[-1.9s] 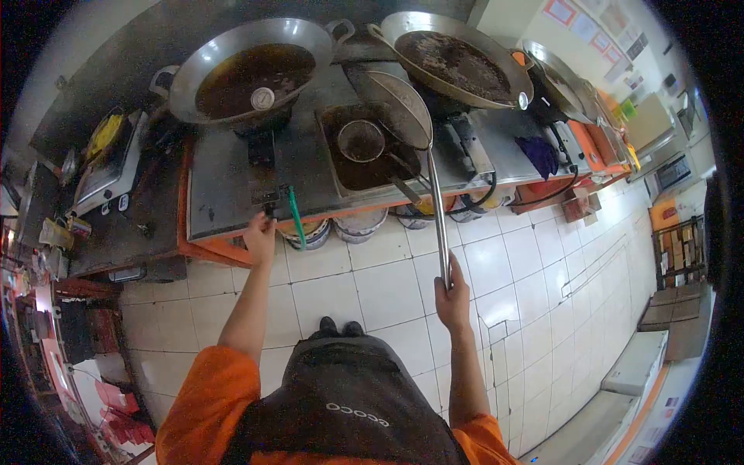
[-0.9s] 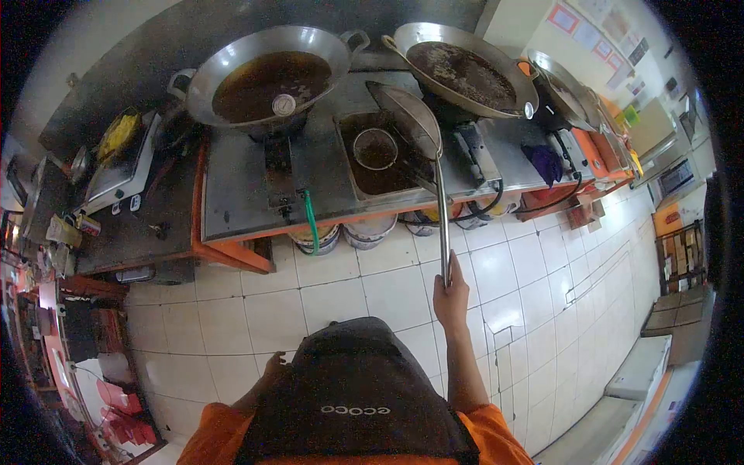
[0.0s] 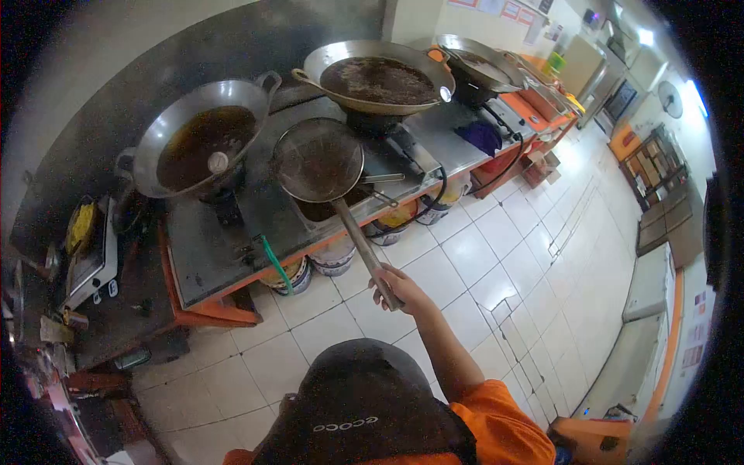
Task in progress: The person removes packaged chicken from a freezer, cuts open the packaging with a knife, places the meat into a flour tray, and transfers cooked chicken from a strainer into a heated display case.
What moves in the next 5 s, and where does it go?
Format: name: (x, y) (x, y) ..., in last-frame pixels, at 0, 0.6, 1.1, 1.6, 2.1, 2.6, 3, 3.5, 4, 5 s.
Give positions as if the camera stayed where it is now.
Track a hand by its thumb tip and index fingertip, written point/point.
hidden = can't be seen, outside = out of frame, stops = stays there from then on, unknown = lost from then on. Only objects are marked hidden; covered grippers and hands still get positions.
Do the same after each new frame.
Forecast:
left hand: (294, 393)/(291, 390) (314, 395)/(307, 390) (414, 328)/(401, 317) (490, 252)/(489, 240) (547, 314)/(549, 313) (525, 438)/(525, 437) outside outside unknown
right hand: (380, 270)/(372, 272) (461, 387)/(467, 388) (523, 342)/(515, 350) (527, 346)/(522, 350) (469, 410)/(464, 407) outside outside outside unknown

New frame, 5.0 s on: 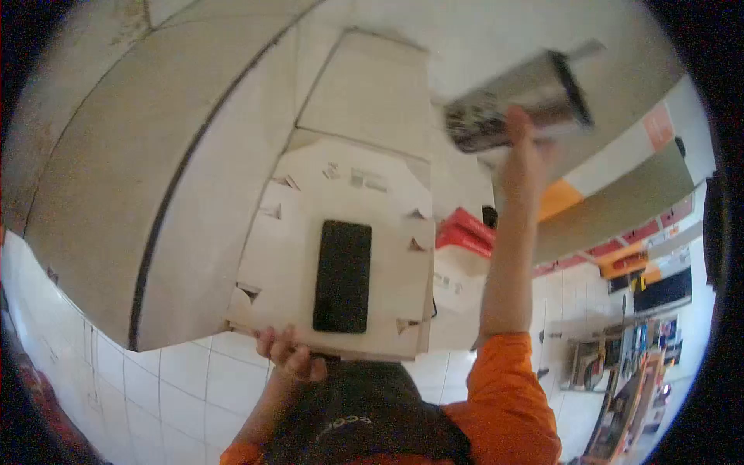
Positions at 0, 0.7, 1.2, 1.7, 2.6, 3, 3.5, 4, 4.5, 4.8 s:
stainless steel tumbler: (509, 107) (469, 385) (398, 408) (364, 410) (383, 389) (402, 387) (401, 394) (409, 383) (419, 396) (416, 410)
black tumbler lid with straw: (570, 88) (466, 370) (399, 394) (361, 392) (393, 375) (415, 377) (416, 386) (421, 373) (435, 385) (431, 400)
left hand: (316, 360)/(300, 346) (470, 404)/(467, 363) (420, 420)/(396, 389) (391, 414)/(360, 392) (394, 403)/(379, 367) (398, 399)/(396, 366) (393, 406)/(399, 373) (393, 396)/(400, 367) (401, 398)/(411, 382) (399, 415)/(411, 396)
right hand: (505, 106)/(522, 98) (491, 394)/(482, 360) (413, 295)/(423, 274) (431, 325)/(438, 310) (440, 382)/(438, 358) (434, 381)/(434, 362) (430, 389)/(427, 368) (437, 367)/(432, 365) (431, 390)/(430, 377) (429, 403)/(428, 394)

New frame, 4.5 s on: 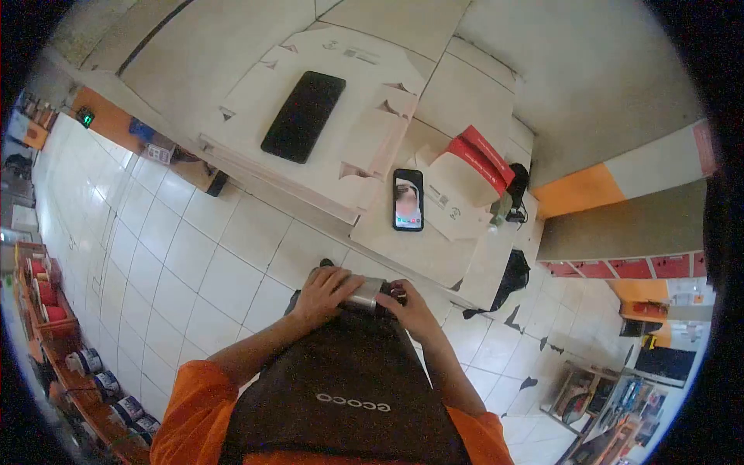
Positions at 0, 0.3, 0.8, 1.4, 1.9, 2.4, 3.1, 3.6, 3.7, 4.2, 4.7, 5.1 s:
stainless steel tumbler: (360, 294) (356, 319) (339, 333) (310, 327) (282, 320) (265, 262) (270, 217) (282, 220) (284, 208) (269, 221) (228, 175) (197, 209)
black tumbler lid with straw: (389, 299) (384, 323) (367, 338) (341, 335) (317, 334) (314, 253) (327, 193) (350, 194) (351, 182) (332, 188) (405, 52) (370, 34)
left hand: (345, 296)/(359, 279) (342, 323)/(359, 302) (320, 334)/(341, 315) (294, 325)/(315, 308) (267, 328)/(303, 302) (278, 291)/(270, 224) (292, 252)/(269, 169) (298, 261)/(288, 170) (300, 250)/(285, 163) (281, 266)/(274, 174) (249, 225)/(208, 156) (221, 239)/(181, 193)
right hand: (379, 297)/(388, 289) (376, 320)/(382, 312) (357, 338)/(364, 331) (326, 331)/(337, 327) (298, 345)/(297, 321) (284, 308)/(321, 236) (347, 236)/(332, 142) (330, 116)/(321, 58) (322, 178)/(295, 104) (351, 244)/(275, 152) (383, 74)/(402, 6) (348, 42)/(362, 9)

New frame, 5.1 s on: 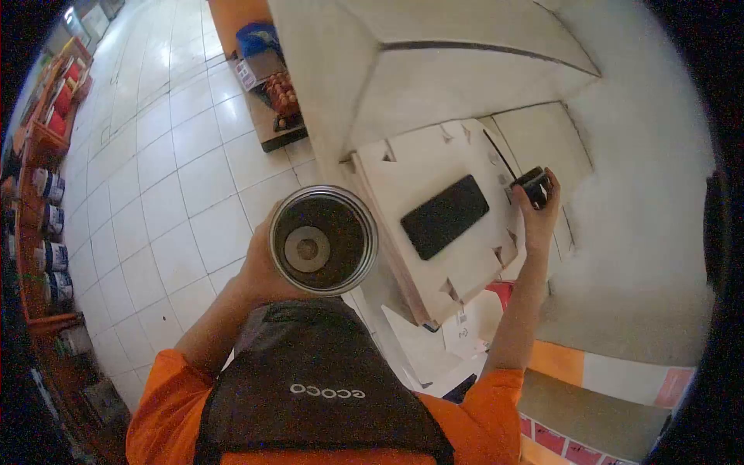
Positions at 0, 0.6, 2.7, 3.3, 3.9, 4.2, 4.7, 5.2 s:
stainless steel tumbler: (322, 241) (146, 183) (80, 74) (86, 43) (83, 30) (87, 28) (90, 24) (89, 12)
black tumbler lid with straw: (532, 187) (518, 193) hidden hidden hidden hidden hidden hidden
left hand: (329, 286)/(315, 209) (159, 206)/(156, 173) (84, 68)/(81, 75) (89, 39)/(85, 45) (86, 28)/(81, 32) (90, 26)/(86, 30) (92, 21)/(90, 25) (90, 10)/(87, 13)
right hand: (519, 187)/(546, 167) (562, 208)/(576, 202) (127, 30)/(128, 31) (123, 9)/(125, 10) (121, 9)/(122, 9) (98, 16)/(99, 16) (104, 9)/(106, 9) (108, 0)/(109, 0)

